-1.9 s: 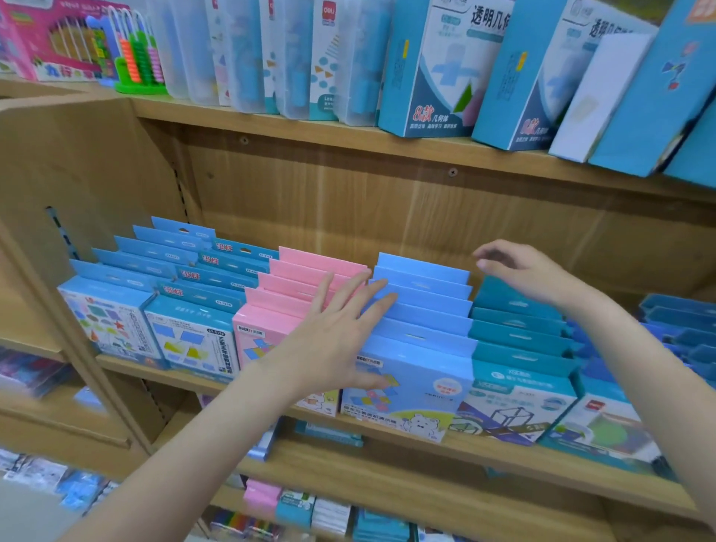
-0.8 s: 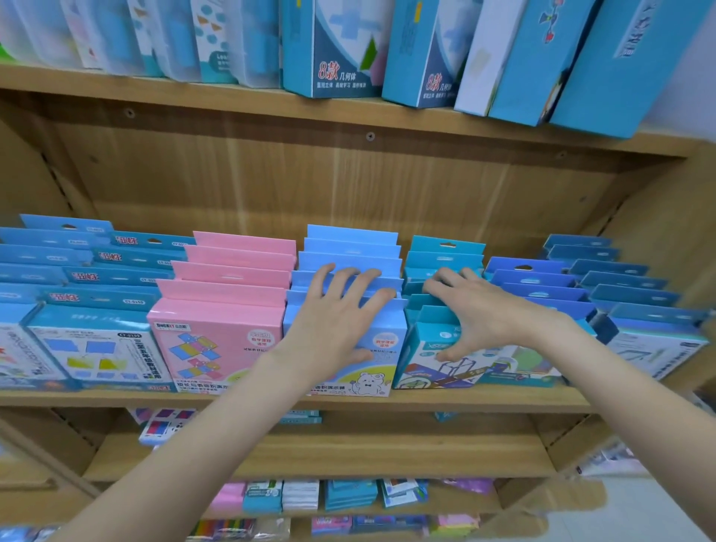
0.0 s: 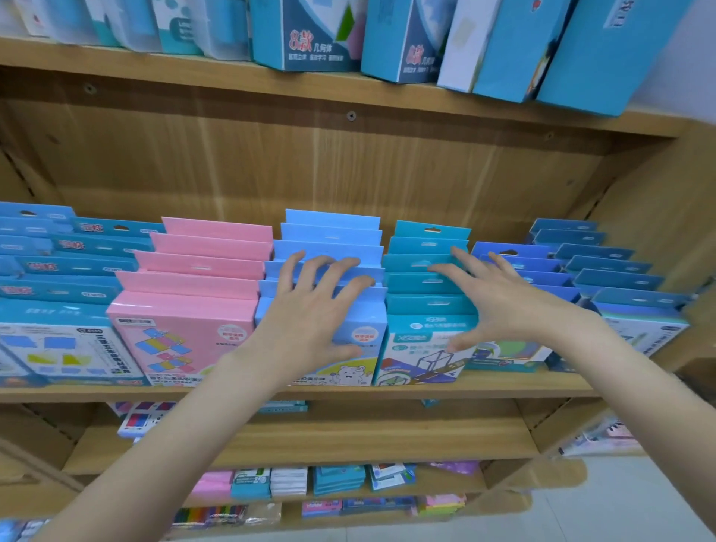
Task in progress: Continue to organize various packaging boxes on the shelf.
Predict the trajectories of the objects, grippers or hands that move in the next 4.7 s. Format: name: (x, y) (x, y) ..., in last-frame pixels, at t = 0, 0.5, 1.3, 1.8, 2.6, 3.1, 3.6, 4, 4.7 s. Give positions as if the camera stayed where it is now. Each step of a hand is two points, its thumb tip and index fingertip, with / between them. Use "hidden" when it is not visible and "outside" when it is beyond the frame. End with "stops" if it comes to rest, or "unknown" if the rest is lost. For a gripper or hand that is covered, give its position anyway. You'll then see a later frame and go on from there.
teal hang-tab box: (432, 232) (432, 232) (413, 237) (416, 243) (425, 243) (420, 245) (425, 241) stops
teal Deli window box with dark blue tab: (515, 346) (515, 346) (515, 346) (515, 346) (515, 346) (515, 346) (515, 346) (515, 346) (507, 333)
left hand: (351, 356)/(358, 280) (420, 354)/(396, 268) (420, 348)/(401, 286) (415, 346)/(395, 282) (411, 347)/(391, 278) (401, 351)/(389, 276) (393, 354)/(388, 277) (398, 352)/(384, 280) (471, 348)/(465, 257)
right hand: (437, 348)/(425, 260) (486, 280)/(453, 250) (432, 271)/(411, 256) (435, 266)/(408, 263) (477, 281)/(428, 239) (460, 295)/(419, 244) (472, 312)/(430, 234) (479, 289)/(444, 227) (527, 326)/(487, 244)

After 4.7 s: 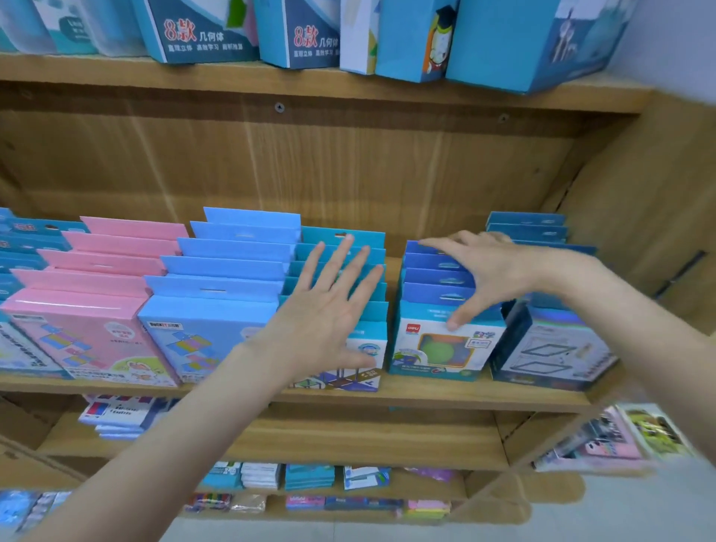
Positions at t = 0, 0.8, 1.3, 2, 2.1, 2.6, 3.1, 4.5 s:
teal Deli window box with dark blue tab: (445, 339) (437, 350) (438, 349) (441, 353) (445, 353) (444, 358) (437, 362) (437, 359)
left hand: (379, 355)/(377, 256) (360, 368)/(361, 281) (361, 366)/(362, 280) (364, 363)/(361, 283) (363, 363)/(360, 285) (363, 364)/(359, 285) (383, 344)/(383, 258) (390, 348)/(382, 280)
right hand: (445, 333)/(418, 241) (423, 353)/(395, 249) (436, 351)/(494, 276) (465, 358)/(483, 302) (468, 359)/(485, 303) (471, 366)/(481, 304) (452, 347)/(491, 274) (408, 265)/(404, 268)

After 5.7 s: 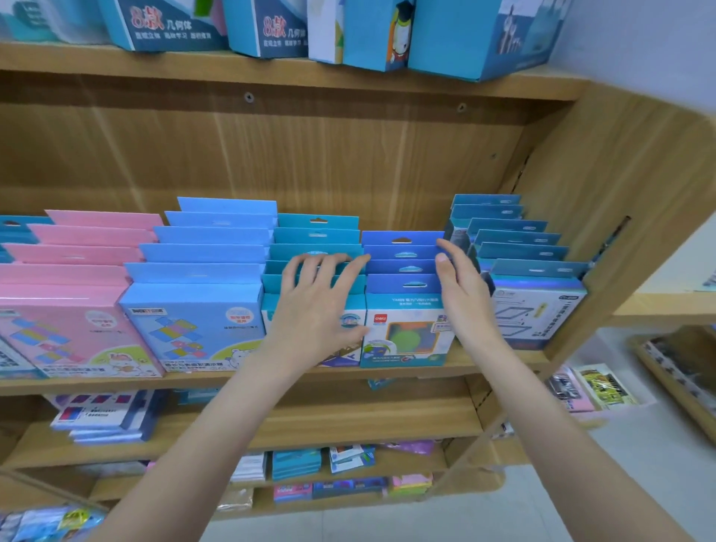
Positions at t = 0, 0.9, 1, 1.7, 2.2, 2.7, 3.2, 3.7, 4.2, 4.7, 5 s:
white and dark teal box with holographic top: (535, 308) (531, 311) (526, 316) (497, 325) stops
white and dark teal box with holographic top: (522, 254) (492, 269) (487, 271) (481, 265) (494, 266) stops
white and dark teal box with holographic top: (517, 238) (517, 238) (517, 238) (517, 238) (497, 242) (487, 250) stops
white and dark teal box with holographic top: (507, 226) (507, 226) (507, 226) (507, 226) (487, 226) (467, 237) (483, 230) stops
left hand: (367, 329)/(355, 258) (437, 339)/(430, 262) (437, 340)/(432, 262) (437, 342)/(427, 266) (490, 322)/(468, 259) (492, 314)/(465, 261) (497, 311)/(468, 242) (489, 311)/(472, 245) (495, 265)/(463, 223) (497, 247)/(466, 219) (484, 240)/(439, 206)
right hand: (441, 250)/(438, 233) (506, 317)/(486, 230) (502, 326)/(475, 239) (484, 328)/(488, 240) (513, 242)/(487, 231) (473, 251)/(467, 248) (482, 206)/(472, 190) (470, 218)/(466, 219) (475, 176)/(465, 177) (509, 172)/(492, 186) (513, 174)/(495, 189)

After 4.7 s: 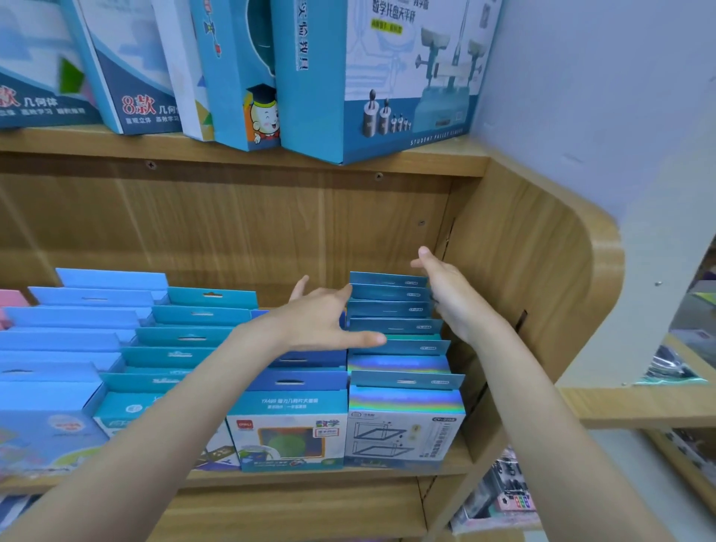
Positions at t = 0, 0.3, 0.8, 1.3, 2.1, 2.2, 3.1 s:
left hand: (388, 337)/(375, 295) (377, 327)/(348, 280) (381, 323)/(370, 287) (369, 303)/(343, 261) (312, 438)/(311, 380) (308, 429)/(306, 381) (326, 427)/(324, 351)
right hand: (417, 247)/(411, 257) (422, 250)/(414, 261) (426, 253)/(410, 265) (431, 247)/(424, 255) (376, 426)/(350, 362) (376, 426)/(352, 366) (405, 429)/(414, 316)

